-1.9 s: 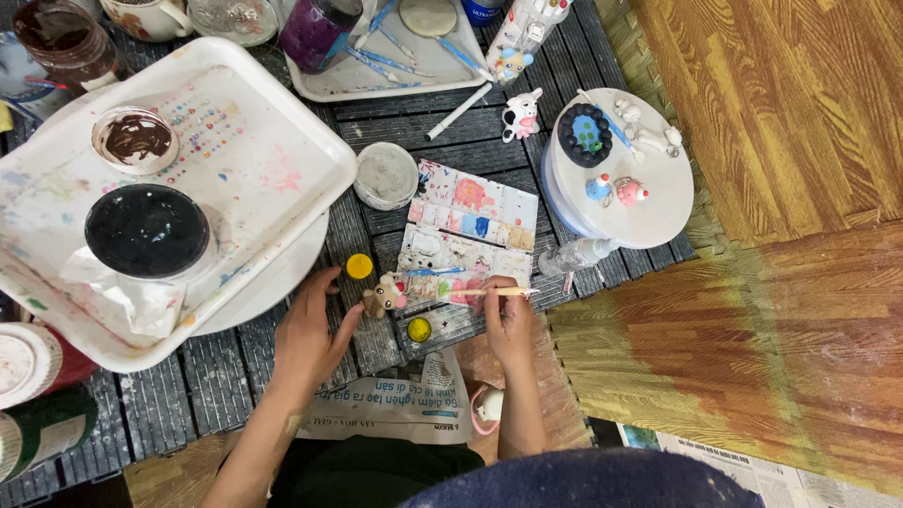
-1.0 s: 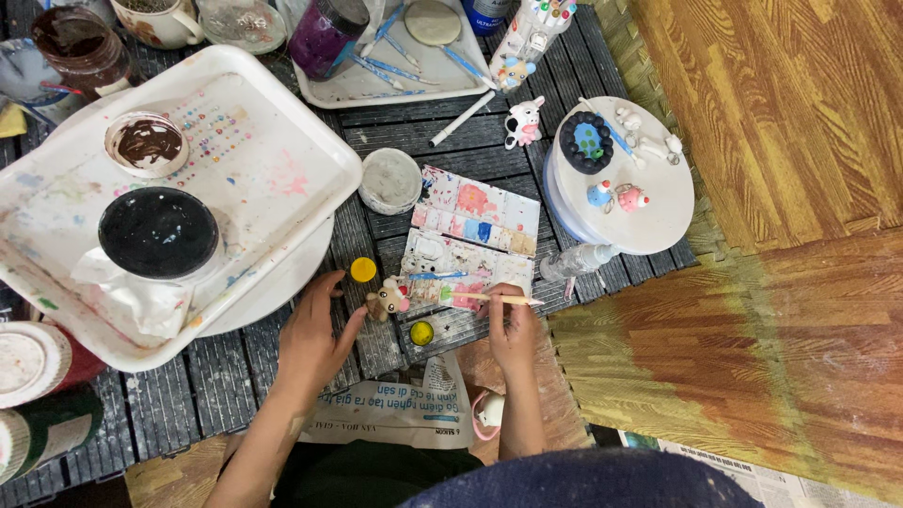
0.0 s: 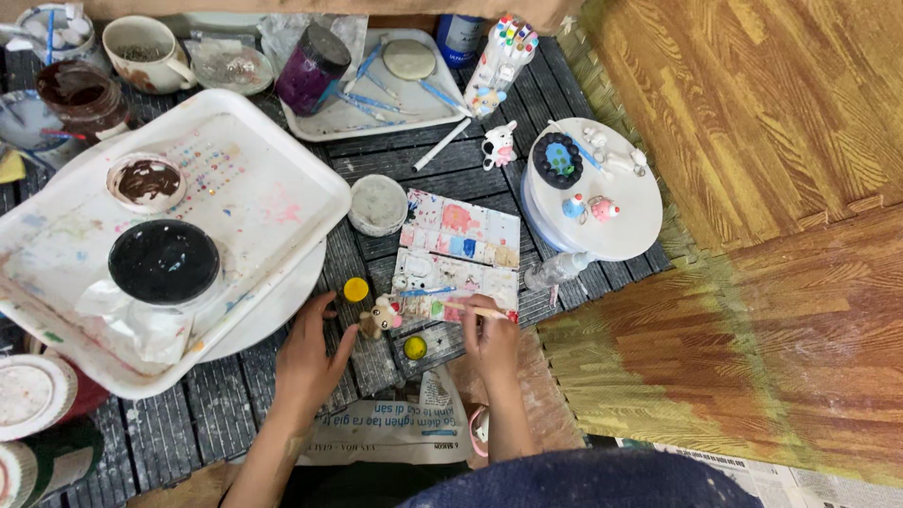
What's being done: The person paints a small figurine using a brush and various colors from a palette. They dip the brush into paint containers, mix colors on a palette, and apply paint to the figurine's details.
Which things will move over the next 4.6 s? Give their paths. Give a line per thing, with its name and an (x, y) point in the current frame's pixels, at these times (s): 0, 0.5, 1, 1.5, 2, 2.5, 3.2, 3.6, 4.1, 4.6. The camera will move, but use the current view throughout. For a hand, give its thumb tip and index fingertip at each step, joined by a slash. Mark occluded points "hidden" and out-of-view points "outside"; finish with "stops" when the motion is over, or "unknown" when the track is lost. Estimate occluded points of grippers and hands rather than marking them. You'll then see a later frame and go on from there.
wooden-handled paintbrush: (478, 310) (483, 309) (467, 311) (434, 318) (400, 327) (401, 324) (405, 320) (415, 313) (445, 306) (487, 319)
small open jar of yellow paint: (356, 291) (356, 291) (356, 291) (352, 307) (353, 308) (353, 309) (352, 309) (351, 309) (345, 298) (344, 294)
left hand: (354, 330)/(326, 294) (355, 331)/(329, 294) (354, 325)/(328, 287) (347, 318)/(344, 287) (348, 318)/(345, 288) (347, 318)/(344, 288) (347, 318)/(344, 289) (346, 319)/(344, 289) (350, 312)/(335, 285) (350, 328)/(321, 294)
right hand: (470, 307)/(465, 306) (477, 308)/(476, 307) (474, 309)/(466, 308) (430, 315)/(431, 312) (388, 322)/(391, 318) (389, 321)/(393, 316) (392, 317)/(398, 311) (404, 308)/(405, 308) (457, 302)/(450, 304) (484, 320)/(485, 314)

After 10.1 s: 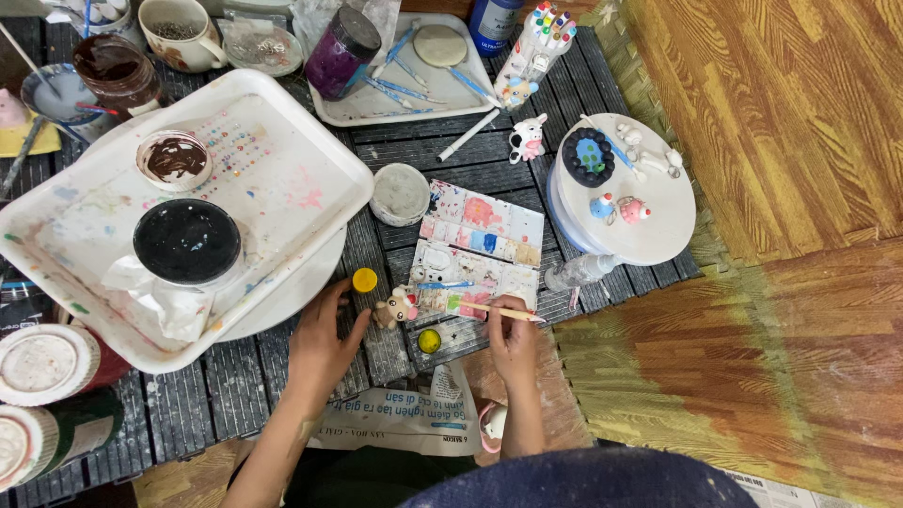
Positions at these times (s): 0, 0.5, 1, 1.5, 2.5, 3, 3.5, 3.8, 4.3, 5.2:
wooden-handled paintbrush: (501, 312) (505, 314) (509, 311) (506, 309) (488, 342) (512, 317) (520, 316) (512, 317) (465, 338) (427, 327)
small open jar of yellow paint: (364, 281) (364, 281) (364, 281) (364, 281) (364, 281) (364, 281) (364, 281) (364, 281) (366, 303) (371, 302)
right hand: (492, 310)/(494, 306) (496, 311)/(497, 308) (501, 309)/(500, 307) (501, 307)/(501, 305) (479, 338)/(479, 337) (517, 319)/(510, 312) (523, 314)/(516, 313) (515, 315)/(510, 313) (454, 329)/(454, 329) (416, 321)/(423, 317)

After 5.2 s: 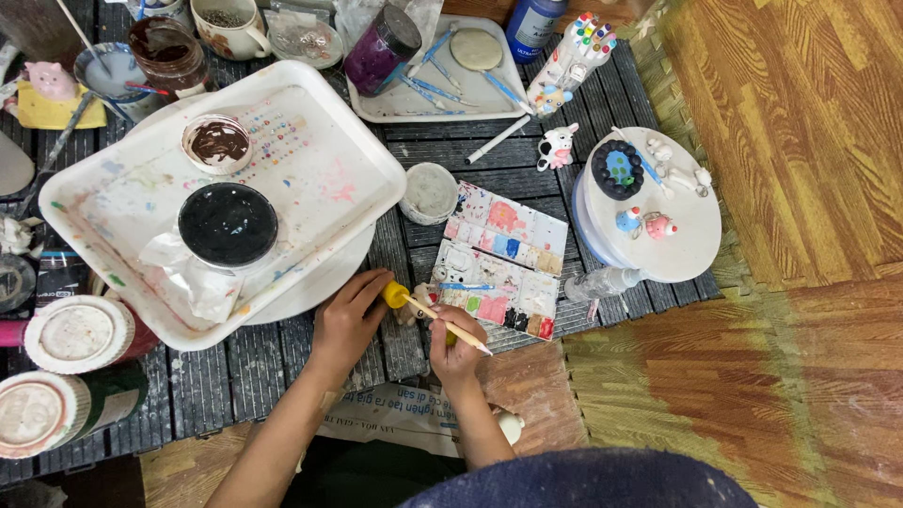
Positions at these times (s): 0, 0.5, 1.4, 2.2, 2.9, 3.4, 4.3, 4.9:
wooden-handled paintbrush: (447, 325) (445, 321) (453, 315) (461, 304) (524, 335) stops
small open jar of yellow paint: (395, 295) (394, 294) (395, 295) (395, 295) (385, 282) stops
left hand: (385, 303)/(388, 274) (385, 304)/(389, 275) (385, 303)/(387, 275) (386, 304)/(388, 275) (388, 297)/(372, 260) stops
right hand: (437, 317)/(444, 314) (435, 313)/(439, 310) (445, 312)/(447, 306) (464, 303)/(462, 301) (516, 333)/(519, 328) (507, 333)/(509, 328) stops

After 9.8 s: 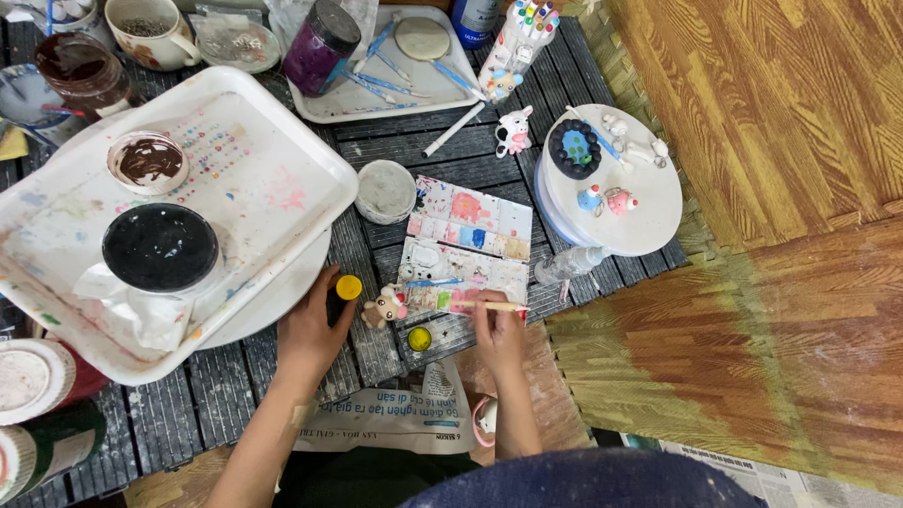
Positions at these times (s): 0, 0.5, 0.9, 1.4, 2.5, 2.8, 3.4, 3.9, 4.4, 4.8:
wooden-handled paintbrush: (490, 305) (488, 301) (489, 303) (489, 305) (489, 304) (508, 302) (476, 287) (443, 282) (444, 282) (493, 293)
left hand: (355, 301)/(333, 267) (353, 303)/(331, 267) (353, 302)/(332, 266) (353, 304)/(333, 269) (349, 305)/(330, 267) (348, 310)/(327, 272) (344, 320)/(322, 283) stops
right hand: (477, 302)/(473, 302) (477, 300)/(472, 299) (478, 301)/(474, 302) (477, 299)/(475, 301) (478, 300)/(477, 298) (499, 296)/(491, 298) (478, 283)/(468, 284) (438, 281)/(436, 280) (439, 283)/(437, 281) (490, 290)/(483, 288)

